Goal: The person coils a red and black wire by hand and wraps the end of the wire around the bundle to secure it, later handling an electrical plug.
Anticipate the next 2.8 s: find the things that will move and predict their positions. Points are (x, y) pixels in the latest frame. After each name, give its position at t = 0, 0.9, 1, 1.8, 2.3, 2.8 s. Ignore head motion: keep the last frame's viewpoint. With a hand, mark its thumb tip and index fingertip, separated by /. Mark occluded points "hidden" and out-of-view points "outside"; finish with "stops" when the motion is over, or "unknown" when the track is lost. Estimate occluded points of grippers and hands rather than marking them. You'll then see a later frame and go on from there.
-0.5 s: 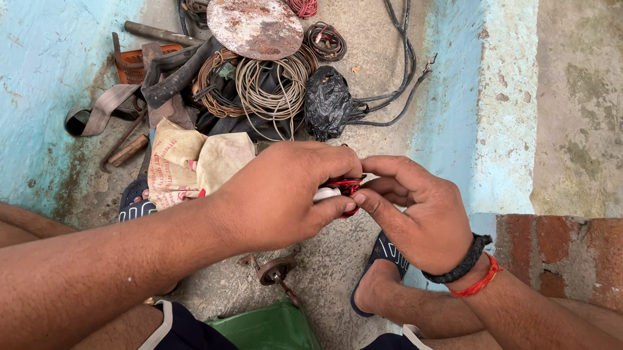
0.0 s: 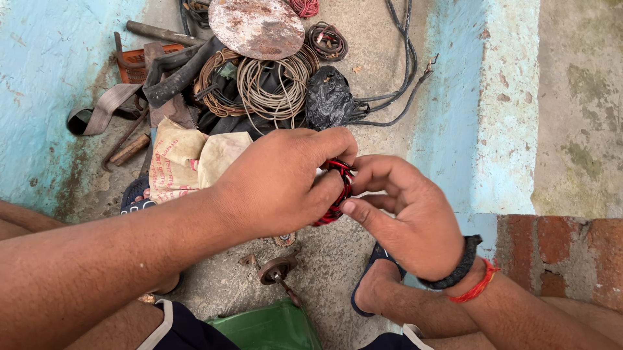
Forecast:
red and black wire coil with white plug: (335, 193) (342, 212) (350, 209) (351, 197) (357, 204) (360, 212)
left hand: (341, 181)/(344, 164) (327, 183)/(320, 166) (328, 183)/(317, 171) (323, 186)/(308, 187) (335, 178)/(332, 207) (342, 185)/(338, 216)
right hand: (351, 208)/(353, 181) (345, 208)/(367, 165) (344, 206)/(374, 175) (342, 207)/(371, 183) (348, 206)/(348, 188) (344, 239)/(360, 197)

